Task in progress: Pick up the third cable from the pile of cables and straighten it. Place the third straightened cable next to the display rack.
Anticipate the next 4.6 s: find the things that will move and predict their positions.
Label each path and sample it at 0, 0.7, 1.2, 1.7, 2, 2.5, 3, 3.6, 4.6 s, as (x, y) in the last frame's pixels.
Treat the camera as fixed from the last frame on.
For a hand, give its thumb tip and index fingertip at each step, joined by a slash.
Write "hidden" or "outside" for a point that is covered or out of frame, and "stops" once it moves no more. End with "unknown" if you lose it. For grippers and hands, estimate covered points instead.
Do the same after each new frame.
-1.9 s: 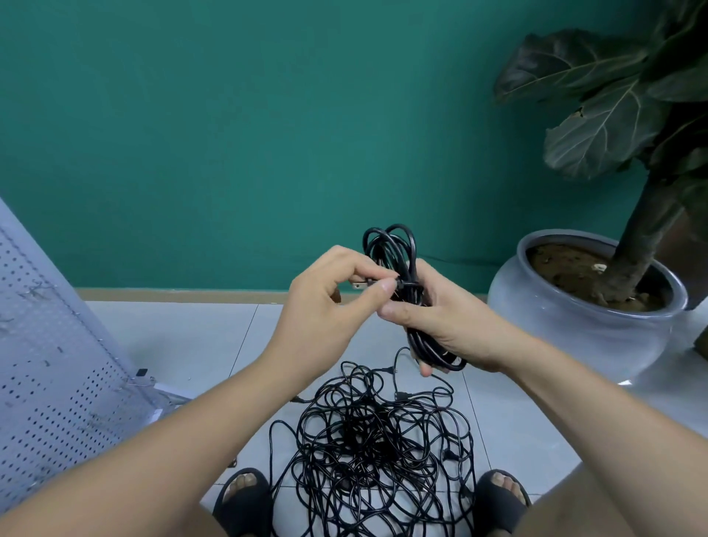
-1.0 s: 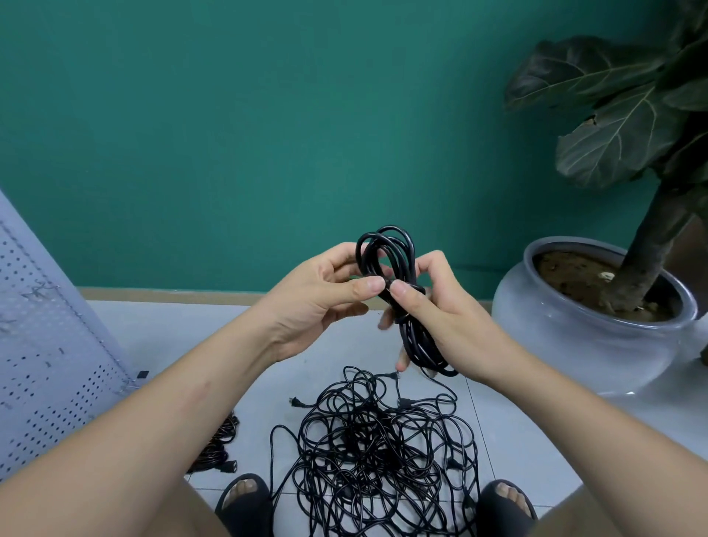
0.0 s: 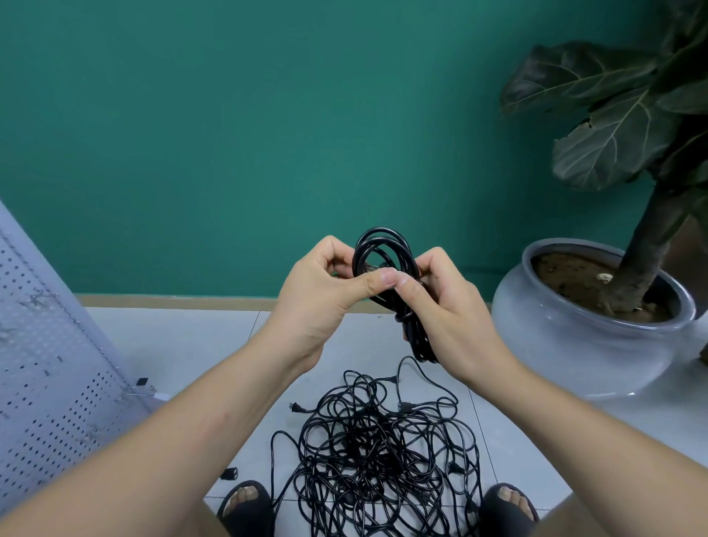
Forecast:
black power cable: (398, 297) (414, 295) (408, 280) (408, 287) (412, 316) (410, 315) (337, 324) (182, 405) (190, 487)
left hand: (399, 276)/(364, 270) (387, 285)/(400, 264) (399, 266)/(409, 281) (382, 298)/(399, 296) (388, 300)/(381, 316) (389, 290)/(377, 321) (305, 317)/(322, 322) (177, 409)/(173, 423) (172, 488)/(182, 507)
right hand: (400, 274)/(416, 286) (406, 266)/(405, 282) (424, 252)/(422, 283) (419, 248)/(423, 288) (406, 267)/(409, 276) (408, 242)/(421, 255) (319, 256)/(335, 267) (134, 382)/(164, 373) (191, 504)/(181, 483)

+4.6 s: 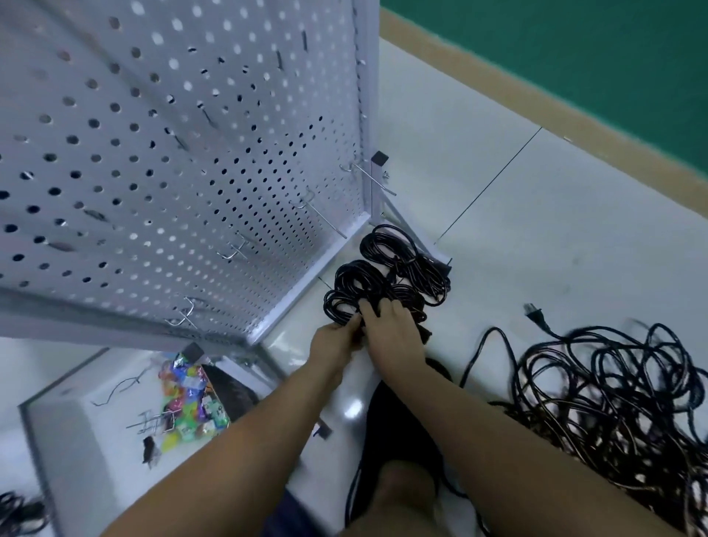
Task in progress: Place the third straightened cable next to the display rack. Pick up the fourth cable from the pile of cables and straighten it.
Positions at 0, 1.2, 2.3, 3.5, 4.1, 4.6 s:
black power cable: (371, 310) (401, 332) stops
black power cable: hidden hidden (586, 421) (592, 423) (598, 425) (694, 455)
left hand: (361, 311)/(362, 334) (450, 321)/(429, 328) (554, 435)/(559, 429) (579, 416)/(585, 406) (593, 434)/(597, 412) (685, 475)/(682, 450)
right hand: (370, 336)/(367, 306) (542, 354)/(540, 345) (590, 426)/(601, 395) (604, 433)/(596, 406) (596, 449)/(606, 432) (691, 469)/outside

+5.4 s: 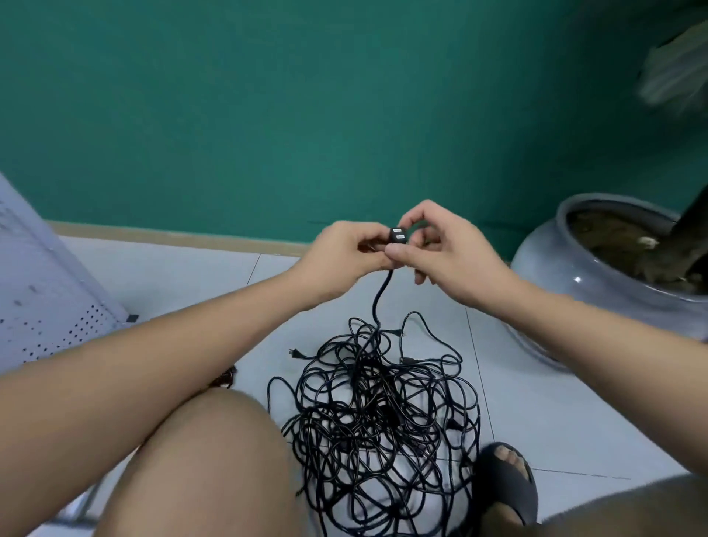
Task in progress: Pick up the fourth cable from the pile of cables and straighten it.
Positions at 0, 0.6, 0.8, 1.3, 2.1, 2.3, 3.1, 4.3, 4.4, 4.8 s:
black power cable: (382, 290) (424, 218) (429, 217) (364, 174) (443, 166) (471, 172) (620, 166) (448, 262) (446, 263) (462, 249)
left hand: (397, 263)/(398, 258) (425, 218)/(428, 217) (428, 237)/(424, 252) (364, 161)/(378, 165) (432, 66)/(454, 66) (449, 112)/(459, 150) (490, 332)/(491, 359) (405, 206)/(402, 219) (400, 202)/(402, 221) (412, 234)/(417, 203)
right hand: (388, 248)/(405, 236) (525, 10)/(566, 11) outside (499, 226)/(501, 212) (413, 179)/(386, 209) (453, 161)/(440, 209) (604, 129)/(583, 155) (443, 266)/(427, 290) (442, 268)/(428, 289) (461, 248)/(440, 276)

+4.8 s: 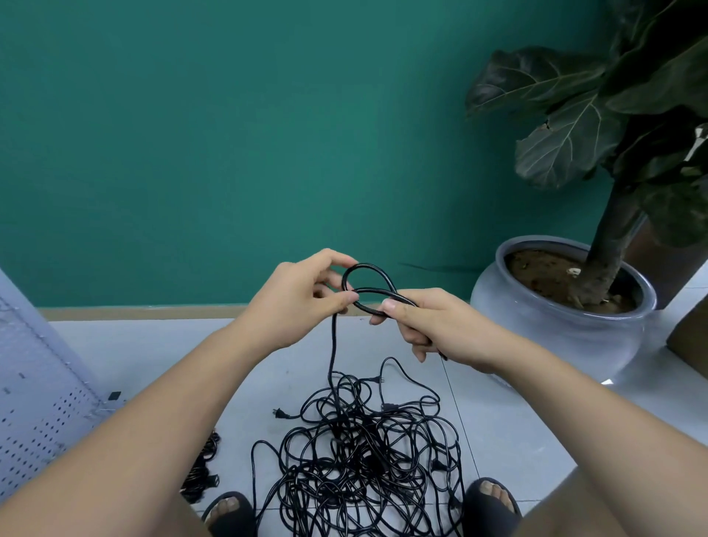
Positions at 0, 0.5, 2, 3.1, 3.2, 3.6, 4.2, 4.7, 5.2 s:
black power cable: (389, 301) (383, 313) (376, 294) (456, 238) (468, 237) (467, 243) (376, 309) (368, 314) (350, 314)
left hand: (352, 294)/(353, 270) (353, 266)/(348, 286) (346, 243)/(369, 276) (415, 369)/(398, 394) (433, 387)/(417, 395) (396, 360)/(389, 378) (338, 260)/(334, 274) (340, 255)/(332, 262) (335, 255)/(331, 255)
right hand: (387, 301)/(377, 324) (375, 321)/(374, 327) (356, 288)/(360, 323) (439, 219)/(448, 255) (450, 213)/(456, 252) (448, 226)/(461, 259) (382, 254)/(368, 324) (345, 310)/(374, 345) (328, 330)/(344, 340)

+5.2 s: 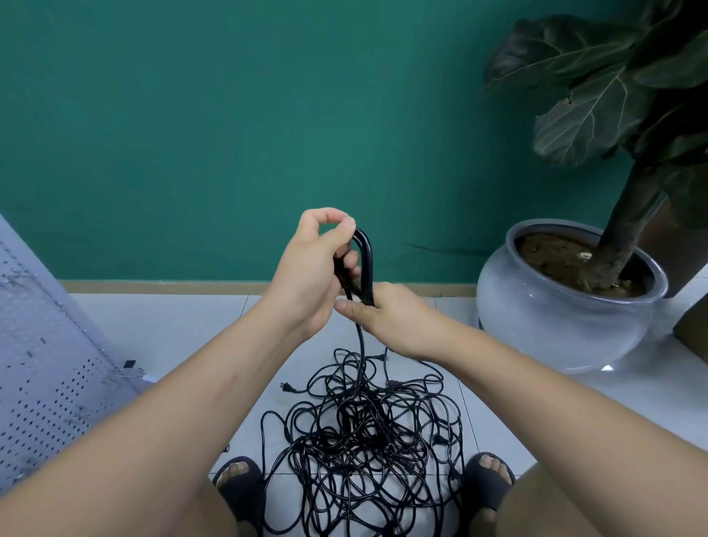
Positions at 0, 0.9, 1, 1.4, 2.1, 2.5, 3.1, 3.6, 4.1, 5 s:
black power cable: (363, 286) (413, 257) (430, 244) (450, 223) (400, 271) (385, 293) (381, 307) (371, 291) (371, 280) (438, 221)
left hand: (350, 226)/(346, 226) (369, 269)/(391, 293) (378, 294)/(403, 312) (405, 373)/(410, 389) (391, 297)/(376, 307) (373, 268)/(348, 268) (374, 266)/(359, 243) (366, 236)/(361, 234) (373, 214)/(373, 232) (405, 310)/(419, 324)
right hand: (340, 301)/(356, 311) (381, 256)/(376, 287) (399, 240)/(390, 272) (421, 210)/(408, 243) (378, 270)/(393, 299) (383, 245)/(336, 312) (351, 304)/(356, 347) (341, 315)/(367, 317) (343, 293)/(348, 317) (408, 207)/(398, 234)

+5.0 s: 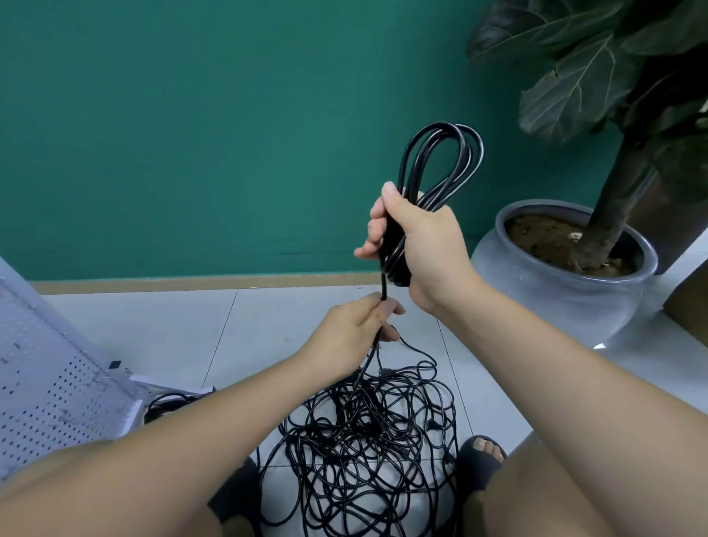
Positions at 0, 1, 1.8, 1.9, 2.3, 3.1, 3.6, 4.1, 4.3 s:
black power cable: (418, 205) (405, 227) (369, 307) (370, 297) (370, 293) (330, 285) (350, 278) (419, 214) (445, 189)
left hand: (388, 299)/(403, 313) (389, 295)/(383, 323) (371, 273)/(324, 257) (370, 260)/(323, 252) (357, 242)/(346, 235) (341, 228)/(320, 222) (330, 182)/(341, 217) (373, 341)/(383, 337) (384, 346)/(387, 357)
right hand: (385, 191)/(375, 220) (370, 220)/(400, 254) (350, 331)/(376, 334) (350, 319)/(382, 326) (339, 308)/(360, 325) (295, 305)/(310, 326) (328, 298)/(344, 329) (383, 219)/(388, 251) (406, 186)/(411, 220)

